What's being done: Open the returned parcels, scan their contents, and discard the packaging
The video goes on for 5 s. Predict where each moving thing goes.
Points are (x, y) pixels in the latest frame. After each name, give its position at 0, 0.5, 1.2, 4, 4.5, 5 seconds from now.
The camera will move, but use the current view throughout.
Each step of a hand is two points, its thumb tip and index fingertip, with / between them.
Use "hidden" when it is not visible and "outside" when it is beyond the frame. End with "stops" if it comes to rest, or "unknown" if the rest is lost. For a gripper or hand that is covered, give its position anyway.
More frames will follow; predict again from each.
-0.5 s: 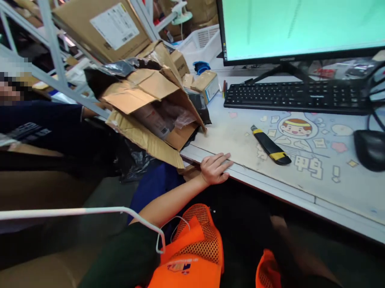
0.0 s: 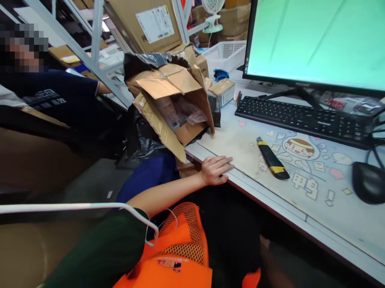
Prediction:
blue fabric with black trim: (147, 180) (147, 180) (147, 180) (76, 187) (93, 182) (128, 173)
black wired computer mouse: (369, 183) (369, 183) (358, 173) hidden (343, 180) (356, 173)
left hand: (228, 177)/(233, 166) (187, 193)/(193, 196) (172, 114)/(179, 81) (69, 173)/(67, 178) unknown

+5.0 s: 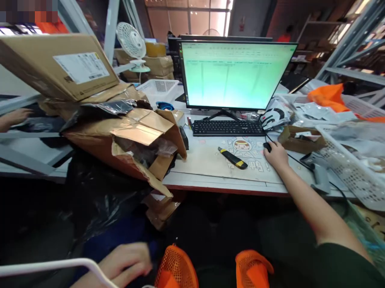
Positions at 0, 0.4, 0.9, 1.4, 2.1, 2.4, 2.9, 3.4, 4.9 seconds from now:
left hand: (154, 258)/(157, 265) (220, 136)/(219, 134) (202, 130)/(199, 126) stops

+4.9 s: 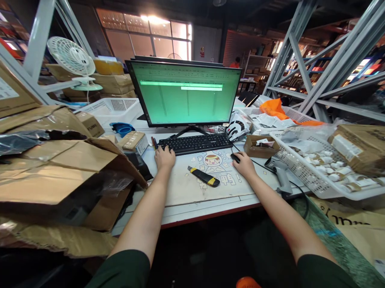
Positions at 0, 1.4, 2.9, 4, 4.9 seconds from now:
left hand: (171, 150)/(167, 146) (170, 151)/(168, 148) (175, 151)/(172, 149) (178, 153)/(175, 149) (180, 153)/(176, 148)

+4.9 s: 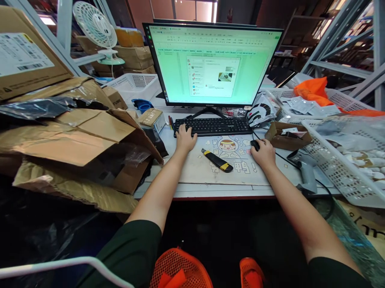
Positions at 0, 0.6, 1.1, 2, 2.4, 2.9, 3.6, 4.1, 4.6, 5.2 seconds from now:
right hand: (253, 147)/(254, 141) (253, 147)/(255, 142) (245, 146)/(246, 138) (254, 150)/(257, 142) (253, 150)/(254, 142) (252, 150)/(256, 141) (252, 148)/(254, 141) (253, 148)/(256, 140) (252, 147)/(253, 140) (252, 147)/(252, 141)

